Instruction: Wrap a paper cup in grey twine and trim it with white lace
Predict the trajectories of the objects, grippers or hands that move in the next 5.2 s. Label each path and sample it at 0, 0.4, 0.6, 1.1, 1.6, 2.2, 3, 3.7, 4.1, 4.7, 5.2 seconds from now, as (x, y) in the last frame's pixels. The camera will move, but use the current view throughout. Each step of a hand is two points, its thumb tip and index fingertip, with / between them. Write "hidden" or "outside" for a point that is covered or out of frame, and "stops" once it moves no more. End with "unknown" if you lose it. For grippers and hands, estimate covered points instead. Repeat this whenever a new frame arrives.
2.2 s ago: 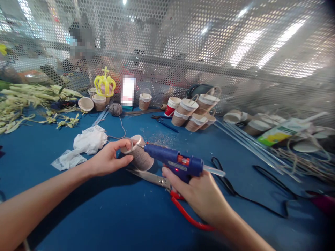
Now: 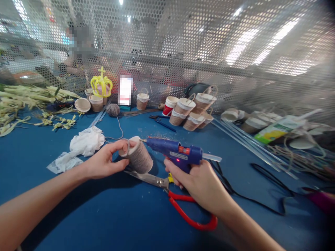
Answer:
paper cup wrapped in grey twine: (138, 156) (139, 156) (139, 156) (136, 156) (138, 156) (136, 158) (128, 178) (135, 187) (131, 174) (133, 177) (138, 184)
blue hot glue gun: (176, 152) (176, 150) (177, 156) (171, 166) (176, 159) (179, 141) (161, 137) stops
grey twine strand: (122, 133) (122, 132) (122, 132) (121, 131) (121, 131) (118, 133) (110, 136) (117, 137) (123, 141) (129, 142) (132, 145)
left hand: (128, 160)/(121, 159) (128, 160)/(121, 158) (127, 160)/(122, 158) (129, 159)/(121, 159) (128, 159)/(121, 159) (126, 161)/(119, 159) (118, 179)/(112, 175) (124, 186)/(122, 186) (126, 169)/(124, 169) (128, 171)/(122, 169) (129, 179)/(120, 175)
right hand: (166, 160)/(169, 168) (166, 160)/(169, 165) (164, 164)/(170, 174) (162, 173)/(158, 174) (165, 166)/(169, 176) (166, 151)/(167, 158) (160, 135)/(164, 141) (133, 149)/(131, 155) (149, 142)/(152, 147) (154, 150)/(155, 153) (153, 151)/(154, 157)

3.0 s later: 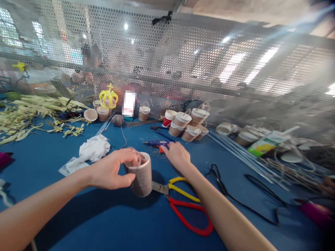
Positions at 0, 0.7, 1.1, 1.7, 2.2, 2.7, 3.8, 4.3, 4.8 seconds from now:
paper cup wrapped in grey twine: (140, 174) (145, 182) (141, 172) (143, 174) (148, 179) (152, 186) (149, 189) (151, 178) (146, 179)
grey twine strand: (126, 142) (130, 143) (136, 146) (139, 148) (141, 150) (146, 151) (140, 153) (140, 146) (138, 149)
left hand: (132, 176)/(129, 171) (137, 181)/(136, 180) (138, 168)/(135, 169) (139, 170)/(134, 168) (141, 175)/(134, 172) (148, 180)/(137, 176) (152, 178)/(144, 182) (150, 178)/(144, 181) (148, 176)/(144, 175)
right hand: (161, 144)/(165, 150) (142, 154)/(140, 158) (156, 148)/(157, 152) (159, 154)/(159, 157) (158, 156)/(158, 160) (160, 157)/(160, 164) (152, 164)/(152, 169) (159, 163)/(160, 170) (155, 164)/(158, 170)

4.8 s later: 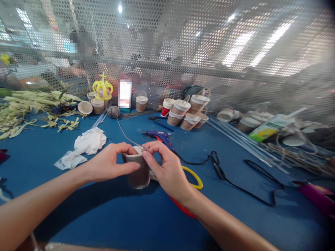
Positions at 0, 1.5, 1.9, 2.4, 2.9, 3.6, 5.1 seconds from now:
paper cup wrapped in grey twine: (137, 168) (136, 153) (136, 152) (134, 149) (132, 149) (131, 150) (135, 152)
blue hot glue gun: (159, 136) (161, 137) (163, 126) (165, 155) (157, 158) (156, 158) (162, 154)
grey twine strand: (127, 137) (115, 130) stops
left hand: (138, 164)/(135, 164) (130, 150)/(127, 155) (130, 149)/(127, 154) (128, 147)/(126, 153) (128, 148)/(127, 153) (128, 149)/(128, 152) (130, 154)/(138, 143)
right hand: (145, 152)/(149, 158) (164, 143)/(167, 144) (166, 138)/(167, 131) (157, 161)/(159, 167) (152, 161)/(149, 162) (153, 162)/(148, 163) (158, 157)/(157, 162)

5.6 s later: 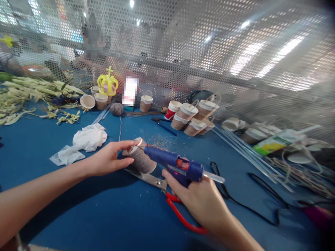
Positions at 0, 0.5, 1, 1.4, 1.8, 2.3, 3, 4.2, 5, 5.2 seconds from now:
paper cup wrapped in grey twine: (142, 157) (142, 157) (141, 156) (142, 157) (141, 157) (140, 156) (135, 155) (138, 160) (147, 182) (149, 185)
blue hot glue gun: (175, 164) (175, 163) (173, 166) (176, 160) (176, 160) (167, 172) (175, 140) (171, 145) stops
grey twine strand: (120, 130) (120, 130) (120, 130) (121, 130) (120, 130) (120, 130) (118, 125) (130, 127) (135, 132) (138, 132)
left hand: (135, 160)/(143, 146) (134, 159)/(143, 145) (135, 160)/(144, 145) (133, 160)/(141, 144) (134, 160)/(142, 144) (133, 160)/(142, 148) (127, 153)/(136, 135) (130, 161)/(145, 153) (137, 171)/(150, 154) (136, 173)/(150, 156)
right hand: (169, 174)/(163, 172) (171, 167)/(165, 171) (168, 170)/(164, 173) (171, 163)/(167, 169) (170, 166)/(166, 172) (163, 178)/(160, 178) (169, 143)/(173, 152) (145, 139)/(147, 147) (158, 147)/(159, 152) (159, 150)/(160, 153)

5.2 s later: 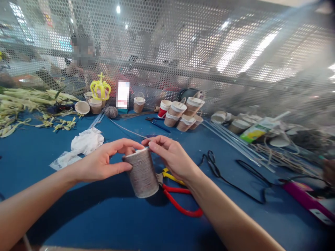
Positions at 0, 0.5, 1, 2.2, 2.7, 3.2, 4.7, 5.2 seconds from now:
paper cup wrapped in grey twine: (141, 173) (144, 174) (139, 170) (136, 170) (133, 152) (134, 152) (133, 148) (132, 147)
blue hot glue gun: (159, 139) (159, 139) (159, 139) (159, 139) (158, 141) (170, 127) (163, 155) (160, 154)
grey twine strand: (129, 131) (132, 129) (128, 134) (123, 135) (109, 130) (108, 128) stops
left hand: (130, 164)/(141, 149) (130, 163)/(141, 146) (136, 164)/(137, 159) (134, 159)/(132, 166) (127, 147)/(126, 152) (127, 147)/(124, 154) (126, 146)/(126, 150) (126, 146)/(125, 150)
right hand: (148, 143)/(150, 147) (152, 145)/(155, 148) (144, 151)/(148, 153) (141, 156)/(144, 158) (161, 145)/(165, 147) (164, 140)/(166, 142) (155, 159)/(153, 160) (153, 158)/(152, 161)

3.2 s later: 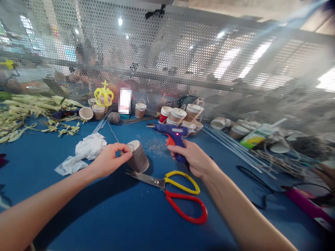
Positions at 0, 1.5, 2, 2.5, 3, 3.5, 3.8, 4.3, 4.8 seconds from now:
blue hot glue gun: (172, 133) (165, 160) (163, 159) (163, 161) (168, 156) (170, 153) (167, 159) (165, 158) (170, 151)
right hand: (166, 145)/(167, 147) (158, 164)/(156, 164) (156, 163)/(155, 166) (159, 162)/(158, 166) (163, 167)/(160, 166) (165, 163)/(159, 162) (162, 167)/(159, 168) (160, 164)/(157, 167) (162, 158)/(164, 163)

